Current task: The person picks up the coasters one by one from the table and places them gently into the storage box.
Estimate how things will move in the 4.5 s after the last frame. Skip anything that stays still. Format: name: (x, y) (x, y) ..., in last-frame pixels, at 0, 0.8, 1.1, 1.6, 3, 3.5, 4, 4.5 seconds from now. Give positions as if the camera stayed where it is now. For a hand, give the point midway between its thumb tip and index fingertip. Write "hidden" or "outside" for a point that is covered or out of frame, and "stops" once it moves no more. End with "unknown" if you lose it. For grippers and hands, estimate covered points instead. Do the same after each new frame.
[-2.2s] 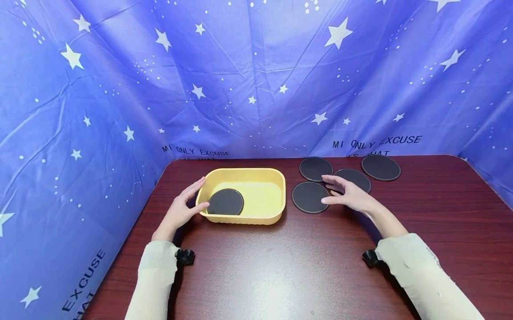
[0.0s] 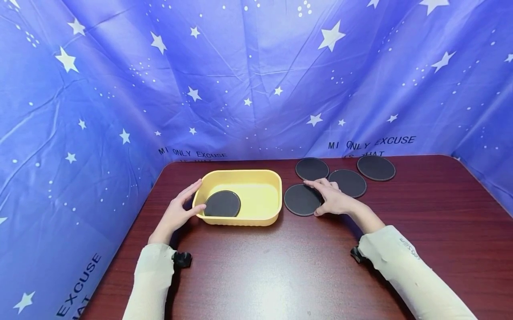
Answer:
round black coaster: (303, 200) (303, 197) (304, 196) (305, 199) (305, 197) (305, 193) (304, 188) (303, 184)
right hand: (314, 199) (313, 197) (317, 195) (320, 196) (325, 192) (326, 189) (325, 184) (324, 180)

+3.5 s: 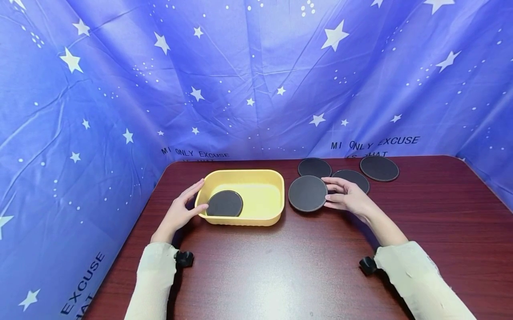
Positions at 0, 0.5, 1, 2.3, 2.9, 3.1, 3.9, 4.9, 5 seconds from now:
round black coaster: (308, 193) (307, 188) (305, 184) (289, 183) (282, 186) (279, 186) (258, 189) (236, 202) (235, 202)
right hand: (328, 190) (328, 185) (327, 181) (312, 180) (305, 181) (300, 180) (277, 183) (250, 196) (249, 196)

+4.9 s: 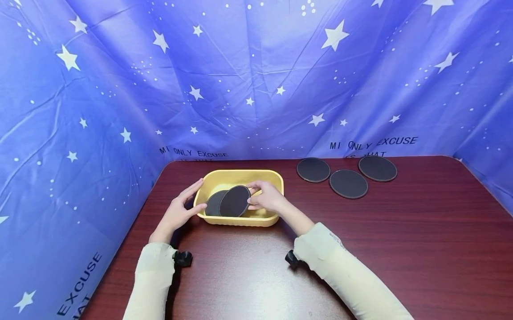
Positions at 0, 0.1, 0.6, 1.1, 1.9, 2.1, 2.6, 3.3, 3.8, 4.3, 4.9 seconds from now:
round black coaster: (235, 202) (234, 202) (228, 204) stops
right hand: (249, 196) (248, 196) (245, 197) (244, 198) (255, 177) (278, 168) (338, 158) (369, 158) (369, 165) (365, 172) (360, 181)

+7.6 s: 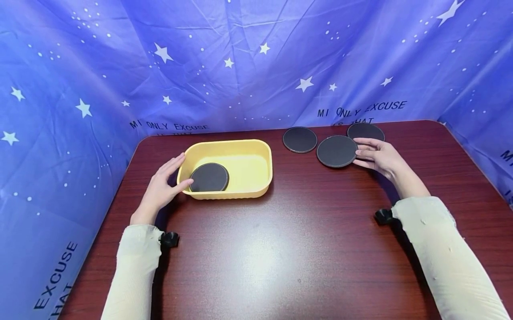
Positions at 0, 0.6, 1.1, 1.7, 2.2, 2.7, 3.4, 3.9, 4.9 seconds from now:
round black coaster: (337, 151) (335, 152) (329, 154) (319, 156) (307, 156) (294, 154) (282, 153) (270, 154) (240, 158)
right hand: (360, 146) (358, 147) (353, 148) (342, 150) (329, 149) (316, 147) (304, 144) (293, 145) (261, 147)

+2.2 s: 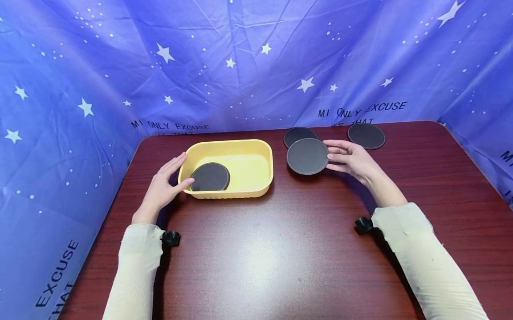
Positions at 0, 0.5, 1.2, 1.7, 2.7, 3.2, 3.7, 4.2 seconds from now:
round black coaster: (308, 156) (295, 154) (283, 153) (271, 154) (242, 158) (222, 165) (216, 172) (215, 175)
right hand: (329, 149) (317, 147) (305, 144) (294, 145) (262, 147) (243, 155) (233, 162) (231, 166)

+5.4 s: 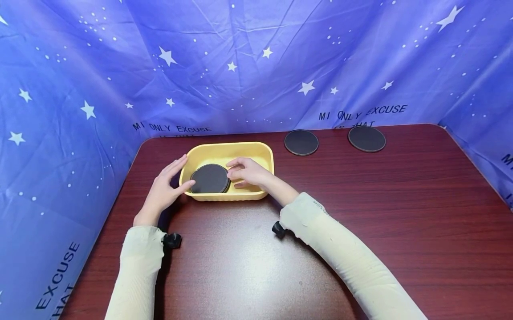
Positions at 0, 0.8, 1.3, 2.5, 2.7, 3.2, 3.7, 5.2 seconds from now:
right hand: (230, 172) (238, 159) (259, 151) (343, 135) (358, 131) (384, 125) (387, 128) (384, 138)

